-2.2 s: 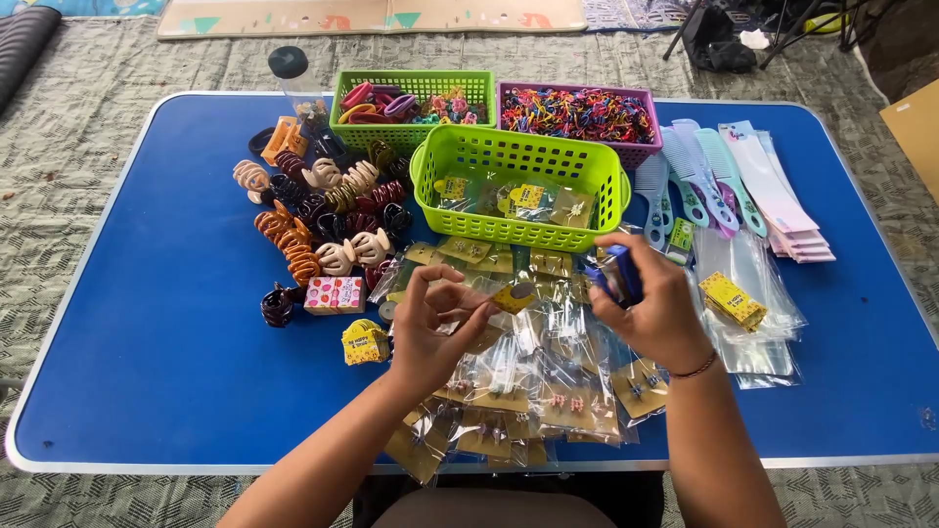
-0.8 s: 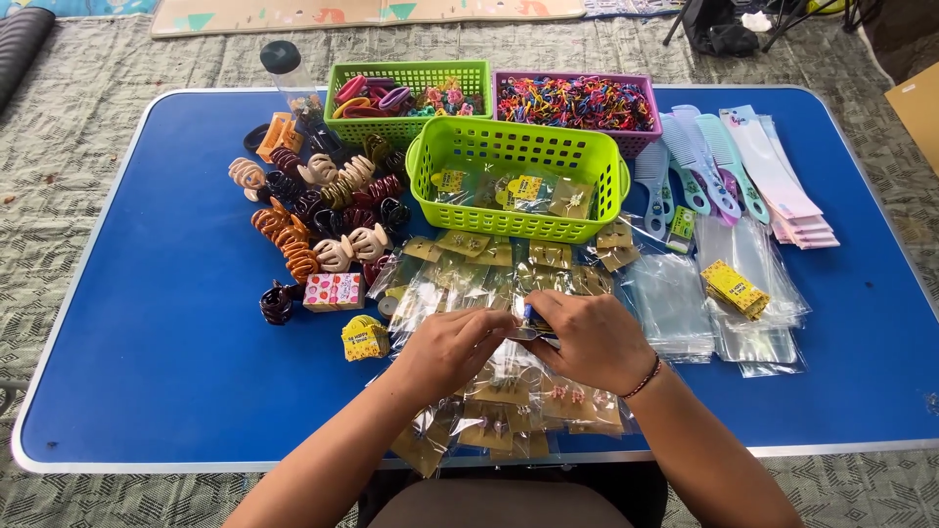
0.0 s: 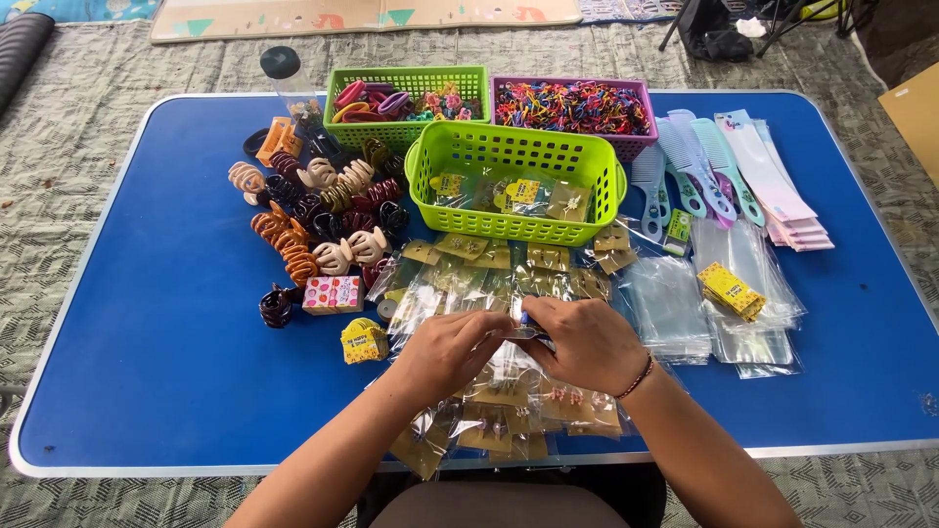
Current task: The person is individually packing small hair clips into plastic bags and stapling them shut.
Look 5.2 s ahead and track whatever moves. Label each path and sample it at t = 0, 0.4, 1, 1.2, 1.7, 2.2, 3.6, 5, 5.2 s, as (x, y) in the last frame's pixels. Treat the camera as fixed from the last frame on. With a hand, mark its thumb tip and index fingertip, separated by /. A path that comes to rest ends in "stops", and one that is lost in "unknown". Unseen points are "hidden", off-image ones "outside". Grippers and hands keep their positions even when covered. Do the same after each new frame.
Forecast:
blue stapler: (525, 318) (526, 319) (579, 299) (571, 304) (568, 306) (566, 322) (666, 306) stops
clear bag with brown clip card and yellow tag: (514, 331) (515, 333) (491, 318) (493, 322) (496, 326) (494, 338) (493, 355) (488, 186) (482, 177)
left hand: (500, 330)/(507, 326) (500, 329)/(507, 325) (488, 301)/(460, 269) (496, 305)/(465, 271) (500, 311)/(479, 278) (507, 321)/(503, 303) (501, 329)/(501, 297) (510, 352)/(530, 335) (511, 353)/(530, 337)
right hand: (519, 338)/(527, 318) (515, 340)/(531, 320) (527, 315)/(556, 300) (522, 312)/(559, 303) (521, 315)/(558, 306) (518, 330)/(557, 326) (527, 353)/(516, 354) (486, 193)/(494, 173) (481, 182)/(490, 156)

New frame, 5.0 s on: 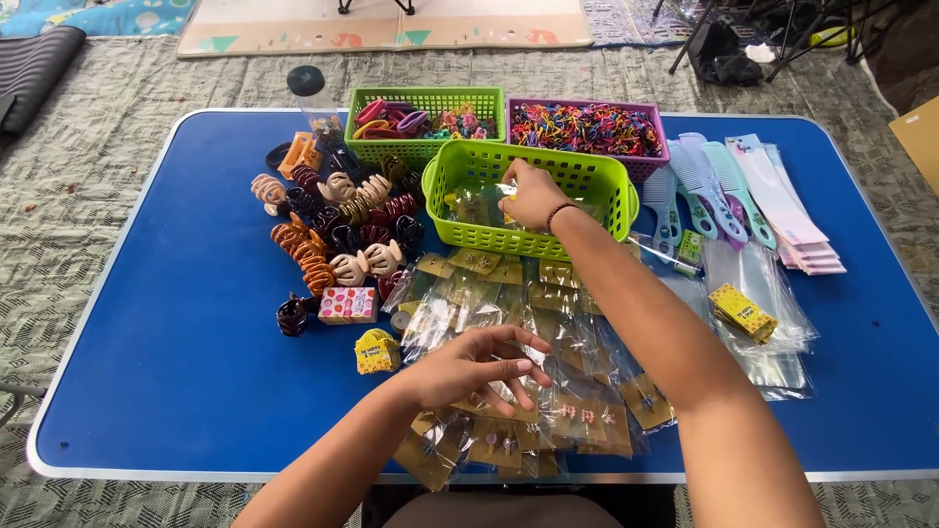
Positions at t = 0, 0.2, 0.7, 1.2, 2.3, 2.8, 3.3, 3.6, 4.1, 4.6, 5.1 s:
clear bag with brown clip card: (472, 265) (472, 265) (472, 265) (472, 265) (492, 293) (491, 312) (517, 355) (518, 363) (514, 346) stops
left hand: (527, 365)/(546, 349) (528, 366)/(546, 350) (524, 368)/(545, 352) (483, 311)/(493, 302) (471, 289)/(481, 268) (459, 282)/(471, 276) (496, 306)/(508, 282) (487, 310)/(516, 305) (505, 311)/(503, 278) (512, 315)/(516, 309) (519, 322)/(519, 316)
right hand: (501, 207)/(509, 187) (497, 196)/(506, 170) (503, 143)/(490, 136) (502, 208)/(517, 173) (521, 277)/(509, 266) (523, 292)/(511, 285) (547, 317)/(534, 299) (559, 321)/(545, 325) (547, 319)/(547, 305) (546, 318)/(561, 284) (540, 319)/(540, 319)

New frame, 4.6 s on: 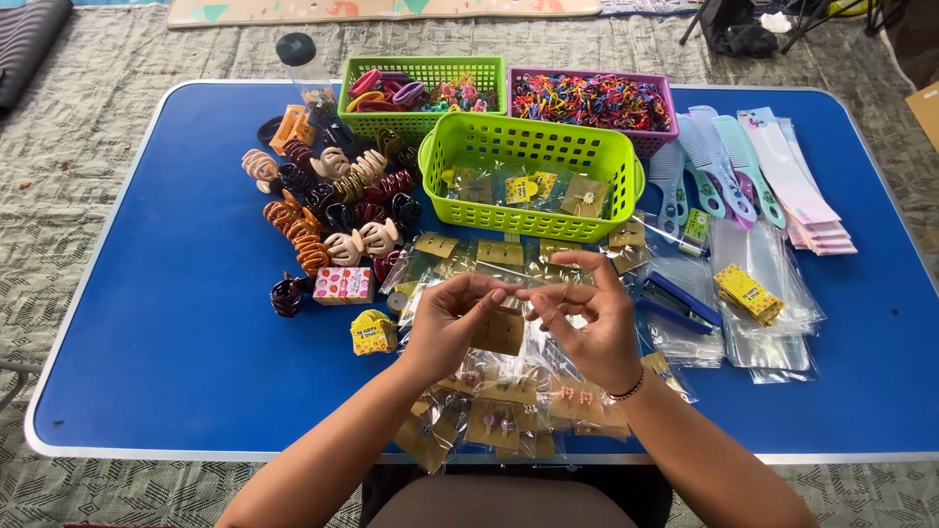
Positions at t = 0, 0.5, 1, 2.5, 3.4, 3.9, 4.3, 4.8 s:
clear bag with brown clip card: (500, 323) (501, 329) (499, 328) (492, 327) (500, 345) stops
yellow paper tag: hidden hidden hidden (733, 288) (537, 311) (529, 303) (531, 308) (565, 268)
left hand: (504, 294)/(509, 289) (511, 301)/(511, 295) (514, 297)/(515, 297) (498, 298)/(507, 301) (518, 314)/(522, 314) (515, 310)/(519, 308) (522, 320)/(526, 319) (521, 316)/(527, 316)
right hand: (538, 297)/(555, 262) (532, 298)/(533, 298) (530, 301)/(533, 297) (748, 318)/(751, 280) (555, 329)/(534, 285) (533, 325)/(525, 285) (547, 308)/(527, 299) (599, 275)/(570, 263)

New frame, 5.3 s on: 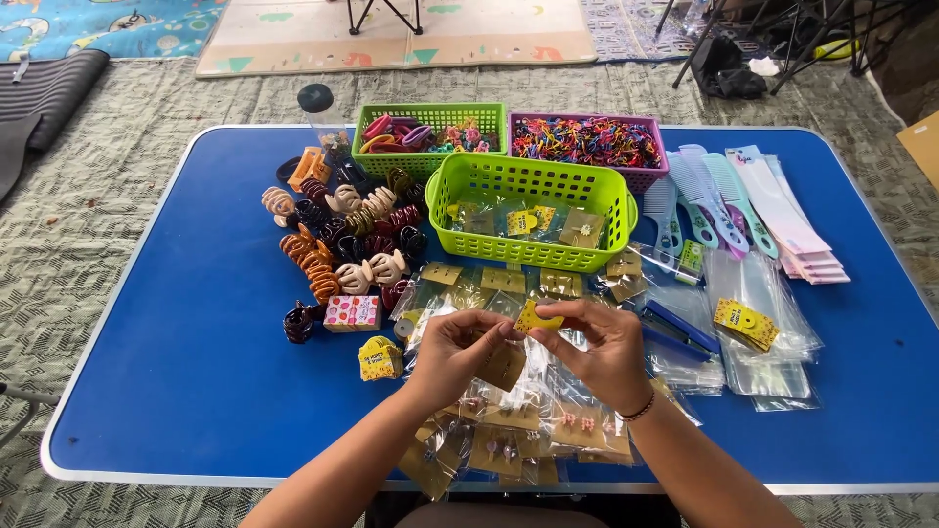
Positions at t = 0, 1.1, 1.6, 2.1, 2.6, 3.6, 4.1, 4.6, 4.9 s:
yellow paper tag: (538, 317) (546, 308) (541, 309) (539, 311) (539, 312) (519, 307) (519, 306) (523, 312) (514, 306)
left hand: (517, 327)/(521, 325) (511, 321)/(517, 306) (514, 323)/(516, 315) (514, 326)/(516, 317) (512, 327)/(514, 321) (501, 313)/(501, 318) (503, 315)/(503, 320) (506, 317)/(508, 321) (499, 311)/(501, 314)
right hand: (538, 335)/(540, 310) (536, 328)/(546, 287) (531, 330)/(540, 287) (530, 332)/(539, 287) (530, 331)/(538, 287) (629, 273)/(630, 258) (549, 325)/(546, 289) (546, 323)/(544, 304) (611, 285)/(611, 266)

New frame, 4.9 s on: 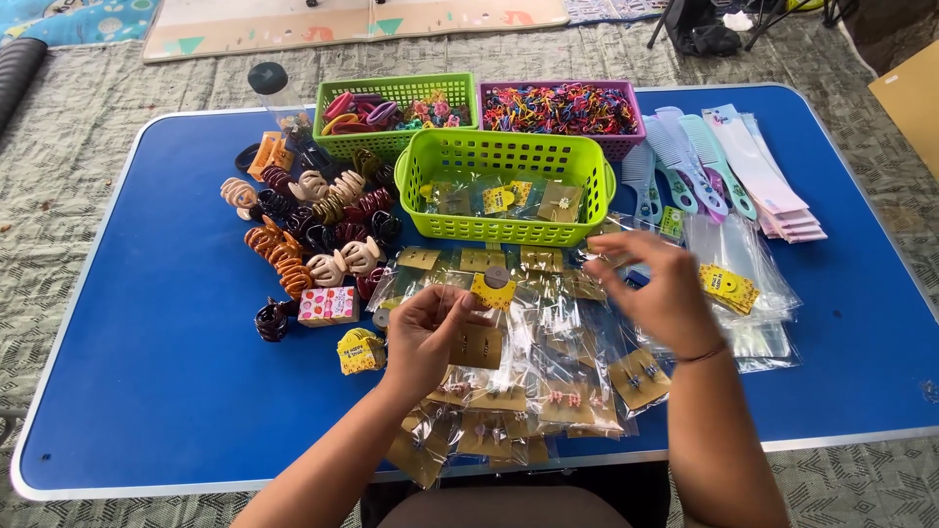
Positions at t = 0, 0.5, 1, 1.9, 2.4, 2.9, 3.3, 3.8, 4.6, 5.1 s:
blue stapler: (655, 285) (648, 264) (532, 314) (520, 316) (520, 319) (567, 295) (562, 300) (567, 304) (562, 303) (658, 277)
clear bag with brown clip card: (477, 336) (477, 325) (498, 333) (500, 334) (502, 336) (482, 331) (480, 339) (482, 346) (481, 351) (471, 332)
yellow paper tag: (493, 289) (498, 292) (515, 325) (511, 331) (512, 332) (512, 303) (508, 298) (511, 306) (513, 308) (492, 288)
left hand: (477, 295)/(481, 299) (475, 302)/(474, 303) (488, 326)/(494, 326) (492, 327)/(497, 327) (493, 328)/(498, 327) (485, 308)/(487, 309) (486, 305)/(487, 308) (491, 308)/(492, 313) (495, 315)/(492, 319) (474, 293)/(477, 299)
right hand: (591, 262)/(590, 243) (636, 280)/(659, 255) (508, 340)/(525, 297) (515, 342)/(523, 306) (512, 344)/(520, 307) (512, 331)/(547, 299) (511, 311)/(547, 310) (513, 319)/(554, 314) (508, 319)/(547, 311) (629, 292)/(667, 273)

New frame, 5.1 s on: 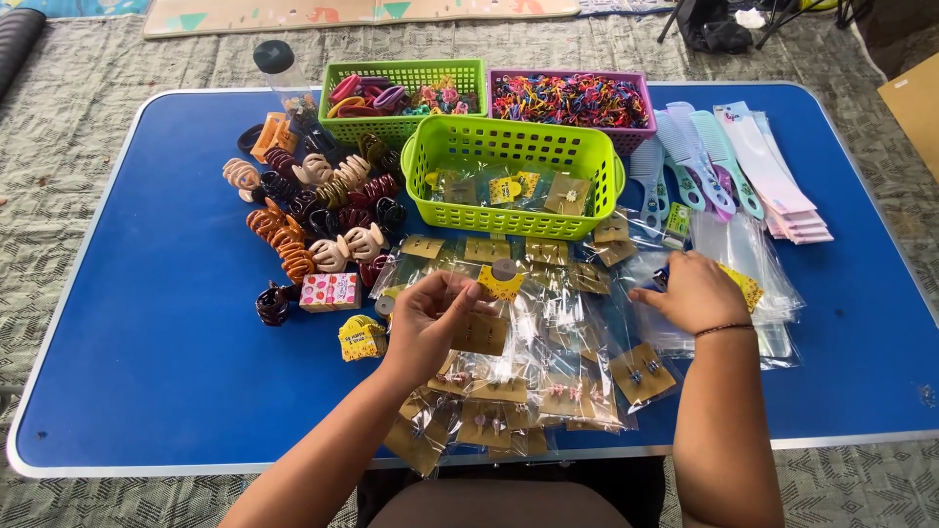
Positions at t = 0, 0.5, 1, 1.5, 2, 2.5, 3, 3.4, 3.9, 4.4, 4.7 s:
blue stapler: (665, 276) (676, 306) stops
clear bag with brown clip card: (481, 323) (493, 330) (538, 139) (454, 186) (485, 186) stops
yellow paper tag: (500, 280) (523, 307) (541, 126) (536, 145) (531, 164) (525, 184) stops
clear bag with brown clip card: (622, 229) (622, 229) (622, 229) (622, 229) (622, 229) (622, 229) (622, 229) (642, 225) (559, 367) (508, 308) (506, 318)
left hand: (483, 284)/(485, 290) (500, 309)/(500, 307) (457, 282)/(436, 236) (452, 286)/(434, 239) (455, 287)/(450, 248) (500, 318)/(495, 296) (502, 323)/(497, 306) (502, 317)/(500, 301) (520, 353)/(527, 272) (493, 296)/(485, 290) (483, 286)/(482, 261)
right hand: (634, 290)/(672, 273) (523, 319)/(520, 313) (549, 128)/(551, 118) (454, 157)/(455, 165) (496, 168)/(490, 169) (717, 290)/(730, 255) (708, 273)/(710, 244) (681, 221)/(677, 212) (618, 311)/(604, 319) (538, 281)/(520, 260) (535, 282)/(518, 276)

